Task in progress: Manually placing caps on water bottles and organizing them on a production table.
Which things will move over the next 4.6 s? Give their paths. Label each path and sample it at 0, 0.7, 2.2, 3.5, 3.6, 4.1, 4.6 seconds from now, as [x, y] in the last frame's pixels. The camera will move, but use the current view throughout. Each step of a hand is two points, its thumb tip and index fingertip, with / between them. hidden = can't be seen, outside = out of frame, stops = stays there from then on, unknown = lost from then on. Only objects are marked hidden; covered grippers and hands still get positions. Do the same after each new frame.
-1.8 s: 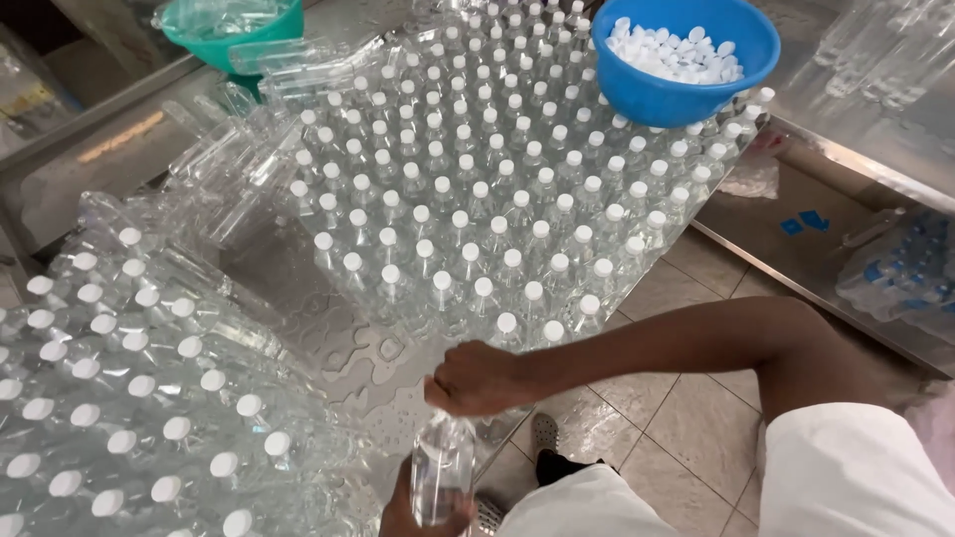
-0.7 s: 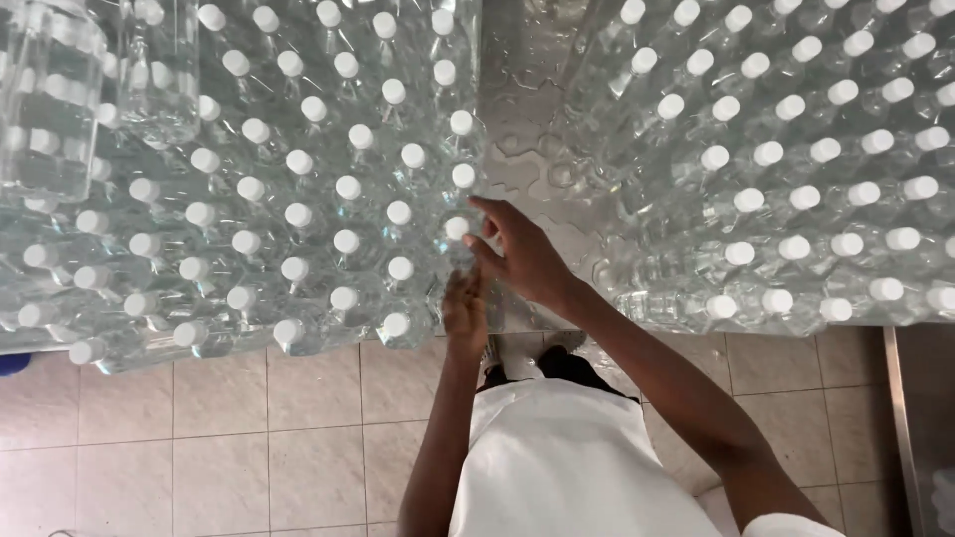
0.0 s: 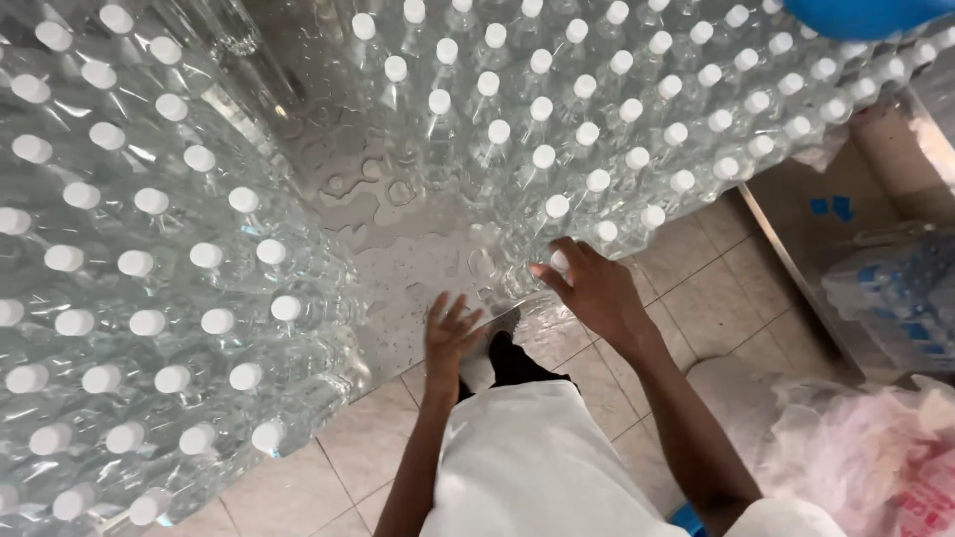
clear water bottle with white cap: [549, 280] [502, 334] [492, 361] [369, 379] [348, 369] [322, 367] [322, 367]
clear water bottle with white cap: [543, 231] [543, 231] [543, 231] [543, 231] [543, 231] [543, 231] [519, 243]
left hand: [470, 321]/[443, 293] [492, 400]/[467, 315] [484, 415]/[468, 324] [411, 374]/[352, 375] [382, 375]/[371, 364] [388, 373]/[387, 367] [440, 338]/[424, 312]
right hand: [535, 267]/[550, 253] [516, 326]/[496, 282] [536, 326]/[557, 327] [351, 375]/[358, 354] [322, 372]/[324, 348] [511, 238]/[504, 236] [519, 226]/[537, 210]

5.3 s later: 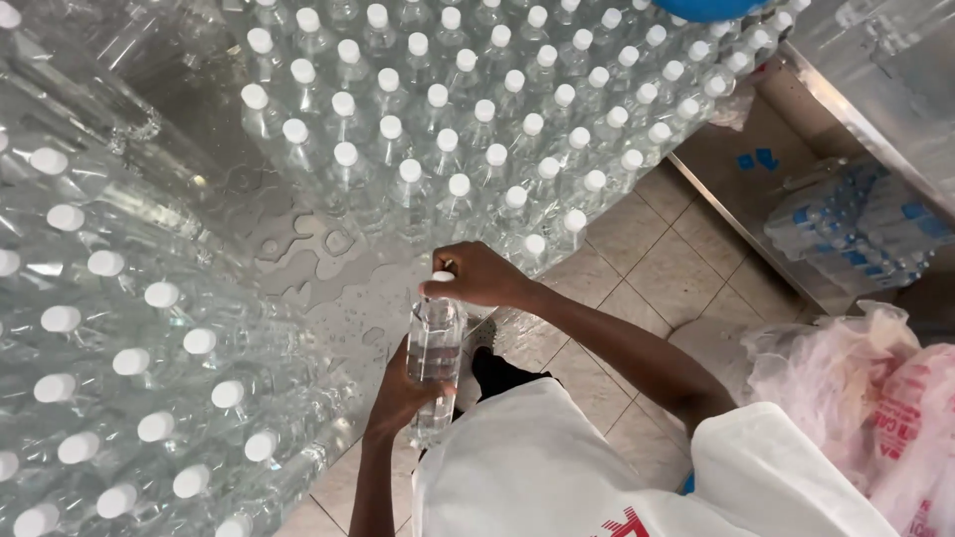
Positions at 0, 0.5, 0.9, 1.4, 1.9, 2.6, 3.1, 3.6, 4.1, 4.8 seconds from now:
clear water bottle with white cap: [436, 351] [391, 358] [393, 357] [425, 393] [447, 419] [435, 367] [361, 429] [314, 332] [161, 231] [165, 226]
clear water bottle with white cap: [307, 155] [307, 155] [307, 155] [307, 155] [307, 155] [307, 155] [307, 155] [307, 155] [307, 155] [291, 173]
left hand: [461, 398]/[435, 331] [417, 348]/[393, 334] [423, 360]/[395, 328] [451, 445]/[426, 353] [437, 479]/[456, 372] [461, 394]/[403, 351] [397, 435]/[336, 440] [362, 413]/[353, 399] [358, 445]/[355, 426] [377, 395]/[384, 382]
right hand: [422, 291]/[440, 283] [425, 280]/[422, 263] [421, 277]/[400, 253] [466, 342]/[442, 316] [488, 414]/[473, 361] [486, 329]/[457, 306] [347, 440]/[348, 419] [284, 324]/[290, 307] [113, 223]/[128, 213] [263, 174]/[278, 146]

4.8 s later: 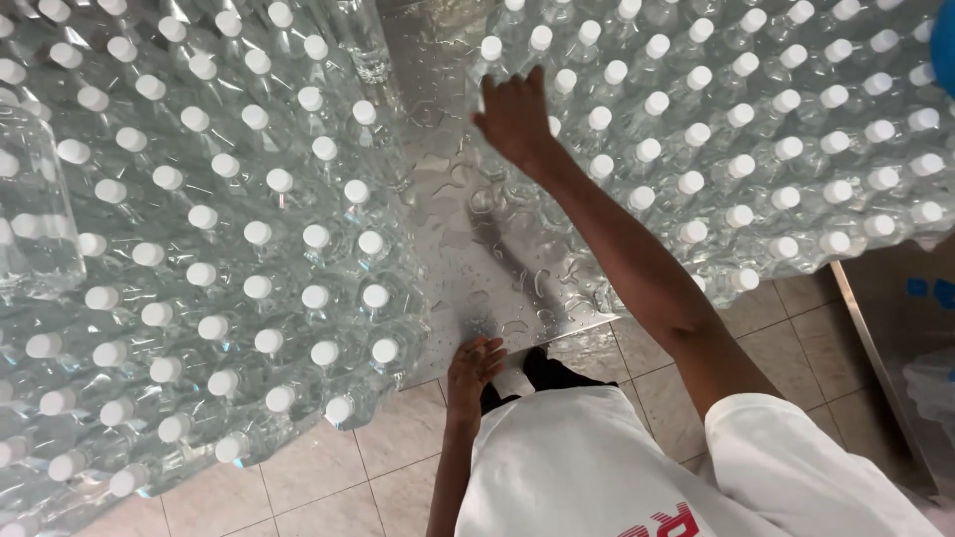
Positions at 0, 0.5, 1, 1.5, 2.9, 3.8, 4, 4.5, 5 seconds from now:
clear water bottle with white cap: [495, 122] [504, 285] [541, 328] [583, 316] [528, 283] [393, 170] stops
clear water bottle with white cap: [489, 61] [489, 61] [489, 61] [489, 61] [489, 61] [489, 61] [488, 90] [494, 239] [549, 302]
left hand: [480, 349]/[487, 340] [523, 347]/[459, 290] [540, 364]/[510, 278] [564, 357]/[541, 281] [544, 316]/[498, 261] [508, 330]/[481, 301] [501, 332]/[477, 304] [526, 290]/[442, 220] [548, 356]/[538, 278]
right hand: [469, 114]/[491, 93] [487, 267]/[494, 250] [581, 314]/[556, 274] [612, 280]/[668, 296] [538, 245]/[538, 241] [427, 87]/[424, 58] [465, 53]/[484, 34] [494, 197]/[500, 189] [591, 276]/[592, 251]

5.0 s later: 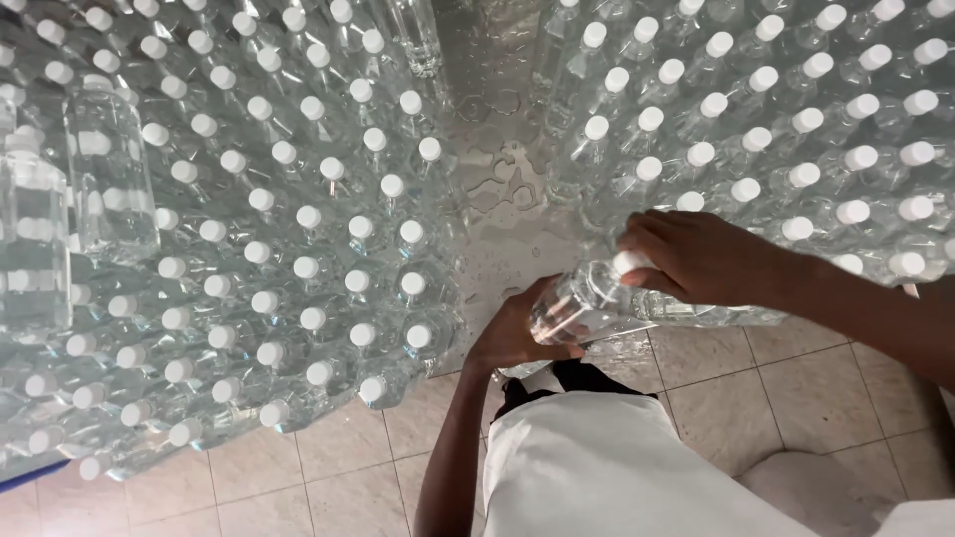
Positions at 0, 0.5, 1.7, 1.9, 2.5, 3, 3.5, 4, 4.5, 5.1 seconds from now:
clear water bottle with white cap: [582, 303] [595, 347] [472, 220] [450, 210] stops
clear water bottle with white cap: [585, 154] [585, 154] [585, 154] [585, 154] [585, 151] [561, 278] [595, 322] [577, 402] [552, 302] [459, 264]
left hand: [578, 357]/[573, 277] [580, 400]/[583, 312] [525, 264]/[474, 256] [547, 287]/[511, 271] [530, 295]/[515, 276] [582, 329]/[548, 242] [601, 361]/[594, 292] [536, 431]/[596, 363] [574, 319]/[534, 268] [492, 290]/[493, 277]
right hand: [627, 278]/[630, 253] [647, 340]/[652, 310] [454, 209]/[465, 195] [432, 194]/[435, 177] [572, 129]/[602, 116] [567, 258]/[569, 231] [632, 279]/[679, 303] [638, 420]/[659, 386] [562, 272]/[565, 253] [563, 199]/[568, 176]

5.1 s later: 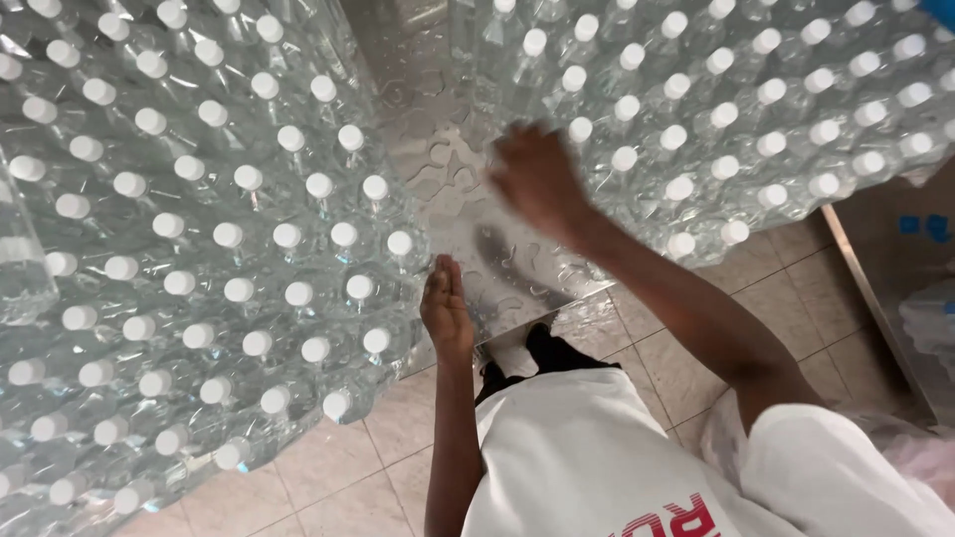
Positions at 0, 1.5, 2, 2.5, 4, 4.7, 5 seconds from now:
clear water bottle with white cap: [573, 148] [560, 312] [568, 335] [543, 301] [421, 310] [414, 305] [414, 305]
clear water bottle with white cap: [609, 180] [609, 180] [609, 180] [609, 180] [609, 180] [601, 174] [551, 240]
left hand: [444, 278]/[443, 265] [542, 359]/[542, 276] [532, 383]/[551, 296] [554, 331]/[512, 278] [435, 319]/[438, 305] [482, 317]/[483, 297] [539, 290]/[505, 248]
right hand: [497, 175]/[499, 151] [609, 309]/[614, 268] [622, 362]/[613, 299] [602, 224]/[620, 219] [427, 315]/[392, 302] [586, 171]/[610, 152] [564, 216]/[577, 194]

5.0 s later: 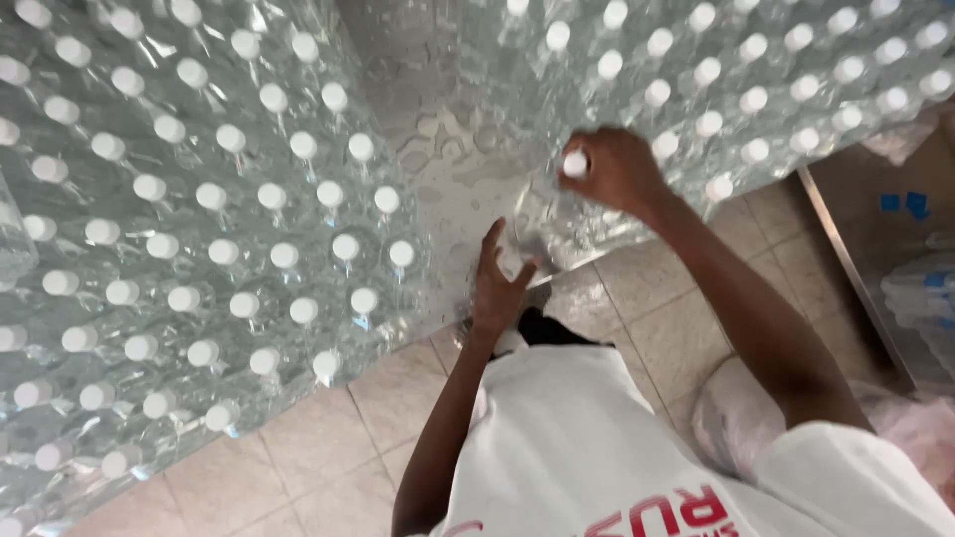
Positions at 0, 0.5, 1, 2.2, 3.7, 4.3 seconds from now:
clear water bottle with white cap: [546, 206] [565, 239] [632, 204] [590, 339] [427, 319] [427, 319]
clear water bottle with white cap: [595, 90] [595, 90] [595, 90] [595, 90] [595, 90] [521, 172]
left hand: [534, 259]/[499, 217] [559, 296]/[546, 224] [616, 256]/[595, 186] [559, 407]/[565, 305] [474, 328]/[456, 342] [549, 260]/[495, 227]
right hand: [558, 181]/[571, 160] [618, 215]/[598, 195] [659, 166]/[707, 184] [660, 350]/[645, 312] [588, 121]/[591, 99] [520, 147]/[510, 115]

